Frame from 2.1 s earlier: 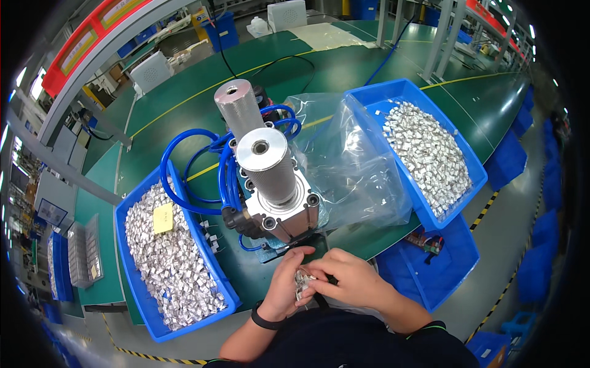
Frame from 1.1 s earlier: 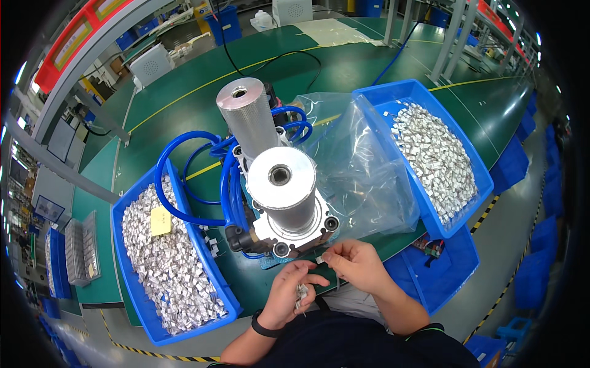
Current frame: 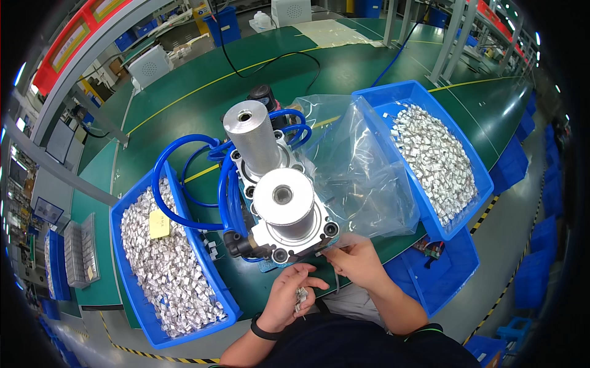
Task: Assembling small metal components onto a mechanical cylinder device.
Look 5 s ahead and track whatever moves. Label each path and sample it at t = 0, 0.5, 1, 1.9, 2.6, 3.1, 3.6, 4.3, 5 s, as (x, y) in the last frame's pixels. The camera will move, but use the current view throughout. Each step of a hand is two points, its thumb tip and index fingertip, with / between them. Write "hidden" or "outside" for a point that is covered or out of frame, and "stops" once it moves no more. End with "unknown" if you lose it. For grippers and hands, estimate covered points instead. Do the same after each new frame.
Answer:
small metal component: (318, 255) (367, 272) hidden hidden hidden hidden hidden hidden hidden
small metal component: hidden hidden hidden (318, 270) (316, 255) (316, 256) hidden hidden hidden
left hand: (303, 270)/(313, 270) (292, 264)/(313, 269) (304, 262)/(326, 266) (311, 271)/(317, 271) (305, 270)/(312, 266) (303, 269)/(310, 266) (296, 263)/(317, 266) (306, 268)/(323, 267) (301, 269)/(308, 265)
right hand: (324, 250)/(321, 249) (386, 256)/(385, 254) (313, 292)/(311, 283) (322, 276)/(323, 274) (324, 258)/(329, 255) (323, 257)/(327, 253) (402, 246)/(408, 240) (327, 270)/(331, 266) (324, 269)/(324, 272)

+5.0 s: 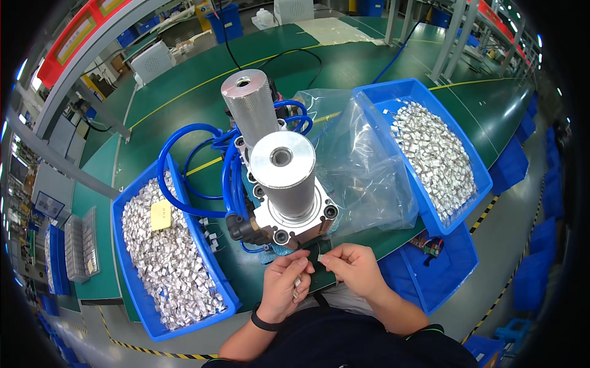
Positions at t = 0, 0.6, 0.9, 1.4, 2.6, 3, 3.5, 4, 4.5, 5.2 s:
small metal component: (320, 258) (312, 250) (312, 249) (372, 255) hidden hidden hidden hidden hidden hidden
small metal component: hidden hidden hidden hidden hidden (316, 272) (314, 254) (312, 249) (313, 252) hidden
left hand: (301, 260)/(307, 256) (299, 264)/(306, 262) (298, 264)/(305, 262) (285, 254)/(305, 259) (305, 252)/(322, 262) (305, 252)/(319, 265) (300, 260)/(310, 266) (300, 261)/(310, 267) (297, 259)/(311, 266) (304, 256)/(317, 257)
right hand: (324, 260)/(323, 263) (316, 247)/(316, 250) (316, 247)/(316, 249) (374, 260)/(377, 258) (319, 292)/(315, 286) (322, 271)/(319, 270) (319, 249)/(322, 254) (318, 243)/(318, 244) (321, 247)/(320, 249) (311, 294)/(306, 284)

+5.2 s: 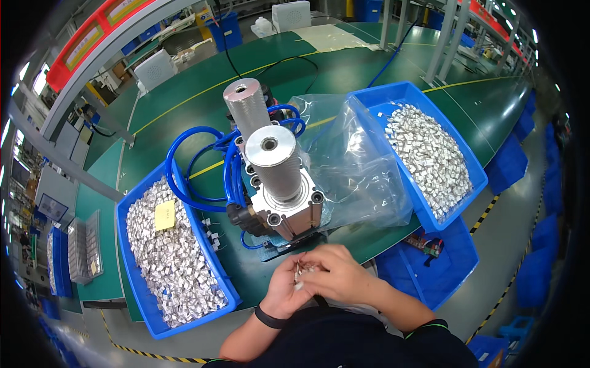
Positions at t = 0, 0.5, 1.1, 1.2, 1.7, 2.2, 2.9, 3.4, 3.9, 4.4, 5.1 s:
small metal component: hidden hidden hidden hidden hidden hidden hidden hidden hidden (323, 257) (318, 246)
left hand: (302, 254)/(315, 255) (297, 254)/(314, 252) (302, 252)/(319, 247) (302, 249)/(319, 246) (314, 252)/(318, 254) (301, 248)/(312, 247) (291, 254)/(307, 251) (291, 253)/(309, 248) (297, 253)/(318, 244) (290, 251)/(313, 246) (291, 255)/(313, 251)
right hand: (309, 289)/(303, 278) (325, 270)/(323, 258) (330, 263)/(329, 255) (331, 260)/(332, 254) (328, 254)/(329, 249) (325, 255)/(330, 260) (320, 241)/(322, 245) (325, 250)/(326, 255) (335, 267)/(333, 255) (328, 258)/(330, 256) (322, 249)/(323, 252)

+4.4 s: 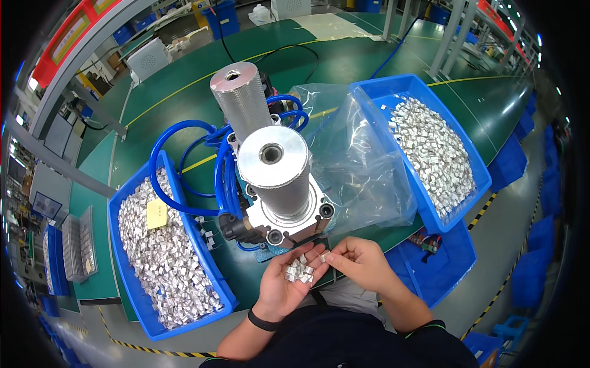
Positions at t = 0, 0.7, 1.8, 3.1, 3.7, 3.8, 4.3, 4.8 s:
small metal component: (324, 258) (318, 246) (313, 248) hidden hidden hidden hidden hidden
small metal component: hidden hidden hidden hidden (318, 254) (314, 252) (310, 246) (309, 245)
right hand: (329, 259)/(330, 256) (322, 249)/(323, 252) (319, 247)/(320, 251) (322, 270)/(317, 257) (323, 253)/(323, 253) (320, 251)/(321, 252) (316, 243)/(317, 243) (315, 243)/(315, 242)

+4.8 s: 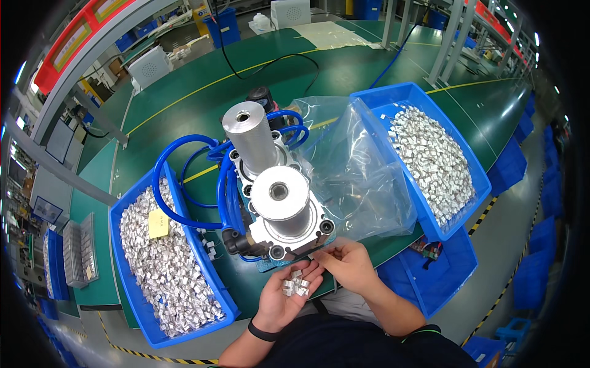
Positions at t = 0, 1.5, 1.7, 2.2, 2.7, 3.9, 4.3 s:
handful of small metal components: (296, 284) (292, 299) (307, 296) (302, 294) (296, 288) stops
small metal component: hidden hidden (319, 273) (316, 274) (315, 271) (307, 258) (386, 256)
left hand: (287, 268)/(307, 264) (294, 279)/(304, 280) (311, 274)/(317, 277) (308, 266)/(312, 269) (294, 264)/(310, 266) stops
right hand: (316, 254)/(316, 252) (324, 271)/(325, 266) (329, 275)/(329, 271) (325, 277)/(324, 270) (323, 274)/(320, 267) (315, 260)/(313, 253) (393, 263)/(393, 253)

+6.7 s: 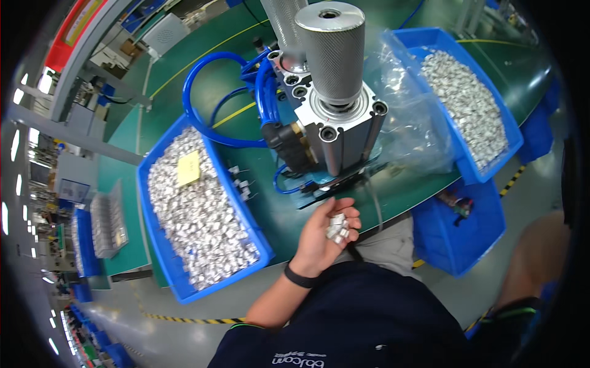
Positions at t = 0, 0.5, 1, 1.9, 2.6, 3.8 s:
left hand: (330, 199)/(350, 202) (338, 199)/(361, 201) (335, 200)/(360, 201) (341, 213)/(349, 210) (348, 208)/(353, 204) (329, 204)/(340, 202)

